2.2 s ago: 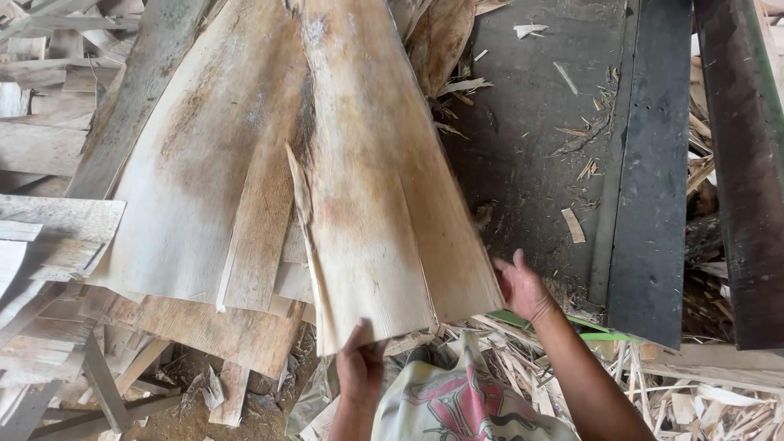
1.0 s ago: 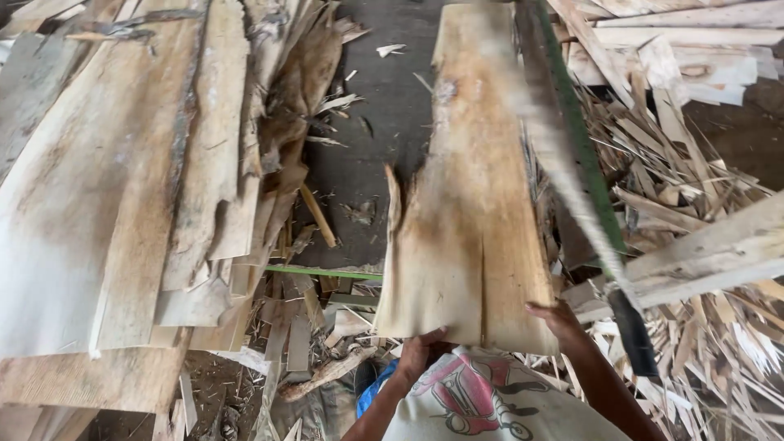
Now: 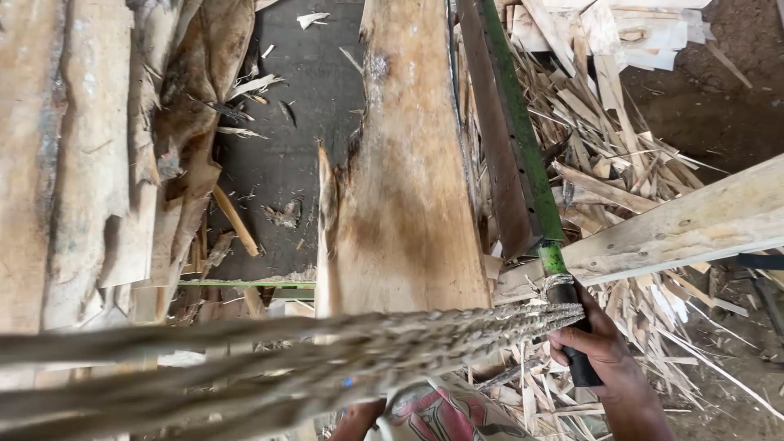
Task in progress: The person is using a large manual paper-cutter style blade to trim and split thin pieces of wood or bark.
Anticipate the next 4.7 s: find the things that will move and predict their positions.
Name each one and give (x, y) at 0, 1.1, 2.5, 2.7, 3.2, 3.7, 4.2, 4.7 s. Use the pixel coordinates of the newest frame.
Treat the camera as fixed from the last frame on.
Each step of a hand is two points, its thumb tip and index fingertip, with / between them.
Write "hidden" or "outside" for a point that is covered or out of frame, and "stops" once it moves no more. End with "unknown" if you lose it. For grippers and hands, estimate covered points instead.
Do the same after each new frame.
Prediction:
wide pale wood veneer sheet: (407, 165) (411, 155) (392, 158) (386, 172) (392, 165) (409, 173) (415, 180) (416, 192)
green cutter blade arm with black handle: (517, 129) (501, 140) (495, 154) (491, 153) (501, 153) stops
left hand: (399, 370)/(401, 360) (403, 290)/(404, 293) (373, 275)/(375, 273) (362, 302)/(365, 303) (313, 315)/(309, 310) (382, 318)/(387, 310) (330, 265)/(353, 267) (362, 281)/(374, 268)
right hand: (554, 334)/(551, 292) (531, 316)/(540, 261) (503, 317)/(512, 311) (519, 319)/(511, 303) (421, 294)/(446, 284) (427, 278)/(433, 273) (381, 309)/(386, 281) (485, 311)/(492, 308)

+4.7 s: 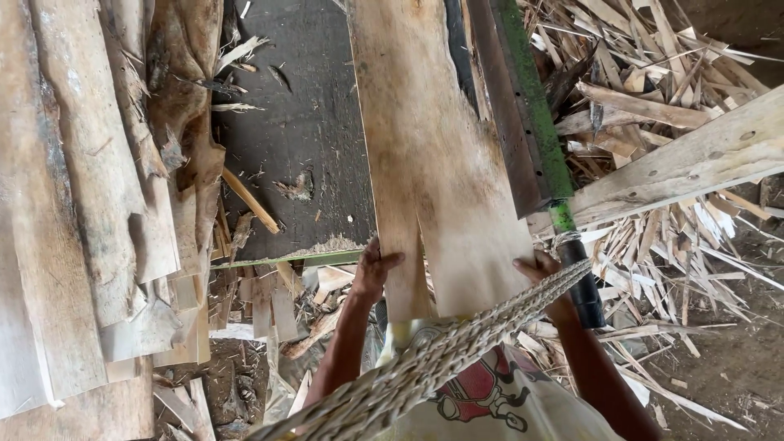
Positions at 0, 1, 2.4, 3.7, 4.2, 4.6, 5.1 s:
wide pale wood veneer sheet: (429, 147) (445, 139) (435, 116) (408, 131) (254, 211) (1, 386) hidden
green cutter blade arm with black handle: (529, 104) (537, 85) (506, 115) stops
left hand: (384, 251)/(394, 234) (423, 253)/(402, 227) (420, 196)/(406, 172) (408, 236)/(407, 231) (293, 311)/(286, 301) outside/(69, 432) (73, 426)/(84, 414)
right hand: (516, 266)/(523, 260) (580, 283)/(577, 245) (533, 274)/(534, 259) (477, 324)/(474, 304) (412, 300)/(400, 284) (199, 354)/(192, 335) (68, 408)/(76, 397)

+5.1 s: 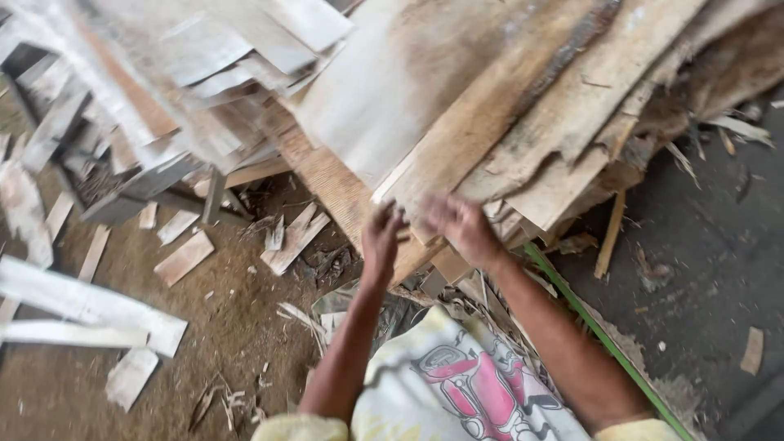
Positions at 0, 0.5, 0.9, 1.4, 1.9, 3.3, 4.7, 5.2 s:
pale veneer strip with brown patch: hidden hidden hidden hidden hidden outside (743, 422) (703, 390)
left hand: (397, 210)/(387, 199) (419, 239)/(414, 233) (518, 318)/(504, 282) outside outside outside (703, 374)/(669, 362) (735, 364)/(713, 352)
right hand: (434, 211)/(431, 203) (493, 312)/(490, 303) (497, 348)/(495, 342) (511, 386)/(512, 372) outside outside outside outside

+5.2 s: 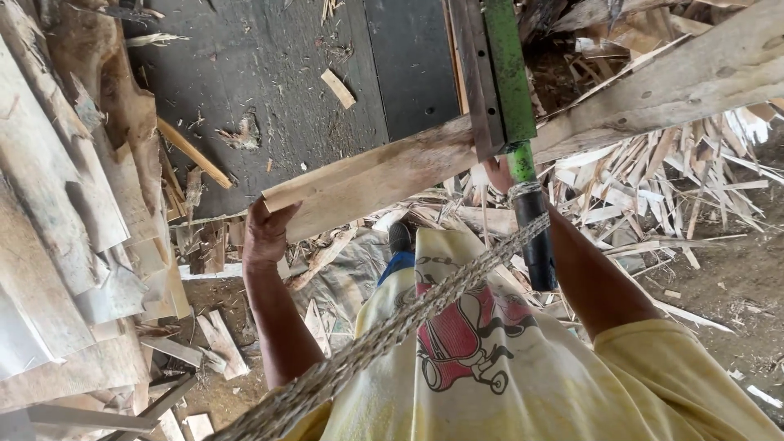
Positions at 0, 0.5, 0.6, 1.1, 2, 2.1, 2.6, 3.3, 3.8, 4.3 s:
green cutter blade arm with black handle: (496, 61) (496, 61) (496, 61) (496, 61) (499, 43) (509, 46) (473, 58) (486, 33) (501, 43) (497, 45)
pale veneer strip with brown patch: (380, 178) (378, 153) (384, 148) (367, 107) (379, 84) (383, 89) (370, 104) (351, 66) (413, 134) (423, 76)
left hand: (293, 198)/(293, 198) (298, 167)/(294, 167) (302, 160)/(299, 159) (289, 135)/(289, 139) (307, 92)/(302, 90) (305, 99)/(299, 99) (307, 121)/(297, 117) (314, 121)/(317, 110) (386, 180)/(391, 191) (417, 126)/(417, 133)
right hand: (484, 162)/(491, 145) (483, 112)/(491, 91) (485, 100)/(493, 78) (521, 62)/(518, 43) (519, 248)/(529, 225) (531, 242)/(544, 221) (487, 236)/(496, 216) (497, 234)/(513, 216) (511, 239)/(521, 228) (514, 233)/(526, 209)

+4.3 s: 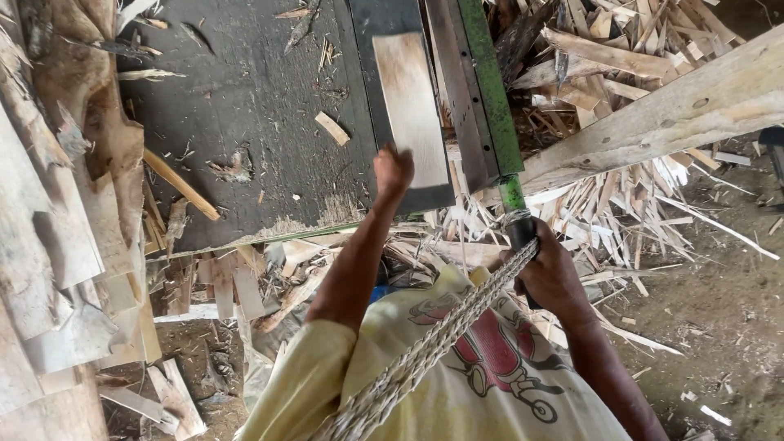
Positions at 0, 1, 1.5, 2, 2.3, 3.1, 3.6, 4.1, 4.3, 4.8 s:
green cutter blade arm with black handle: (484, 86) (458, 92) (463, 93) (440, 76) (419, 48) (455, 123) (515, 104) (459, 103) stops
pale veneer strip with brown patch: (412, 110) (404, 98) (343, 141) (376, 181) (370, 218) hidden hidden hidden hidden hidden
thin wood sliver: hidden hidden (421, 121) (421, 121) (421, 121) (421, 121) (461, 159) (493, 188) (502, 137) (502, 137)
left hand: (405, 155)/(405, 161) (401, 137)/(397, 142) (354, 172)/(353, 178) (375, 226)/(371, 219) (358, 254)/(356, 246) (394, 218)/(387, 203) (451, 174)/(432, 159) (460, 215)/(457, 204) (430, 176)/(423, 154) (414, 176)/(417, 150)
right hand: (504, 252)/(513, 230) (478, 250)/(487, 235) (483, 259)/(491, 242) (485, 268)/(494, 253) (478, 262)/(495, 258) (473, 268)/(477, 247) (527, 290)/(519, 250) (513, 234)/(517, 222) (499, 178)/(504, 165) (457, 232)/(459, 233)

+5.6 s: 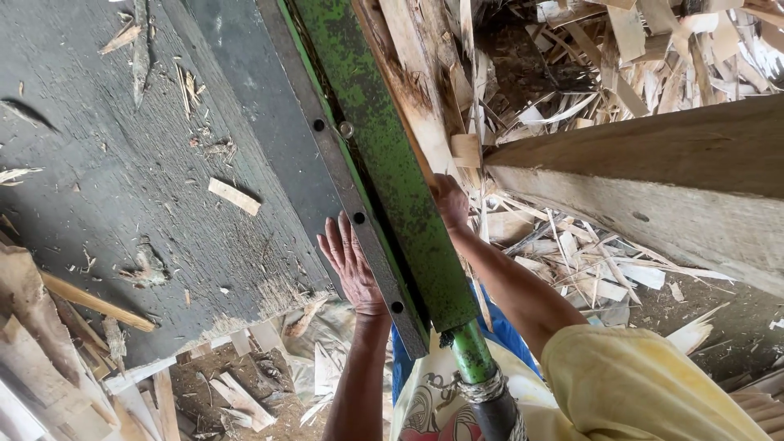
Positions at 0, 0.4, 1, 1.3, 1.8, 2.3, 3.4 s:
long narrow veneer offcut: (398, 104) (475, 61) (490, 54) stops
broad brown veneer offcut with bark edge: hidden hidden hidden hidden (397, 105) (397, 105) (423, 100)
left hand: (359, 244)/(350, 218) (350, 248)/(337, 214) (355, 240)/(345, 210) (353, 244)/(341, 213) (387, 251)/(344, 215) (376, 249)/(358, 213) (365, 240)/(339, 204)
right hand: (432, 180)/(436, 179) (432, 149)/(444, 120) (470, 154)/(470, 133) (441, 155)/(447, 138) (456, 173)/(429, 142) (459, 163)/(446, 136) (460, 173)/(452, 179)

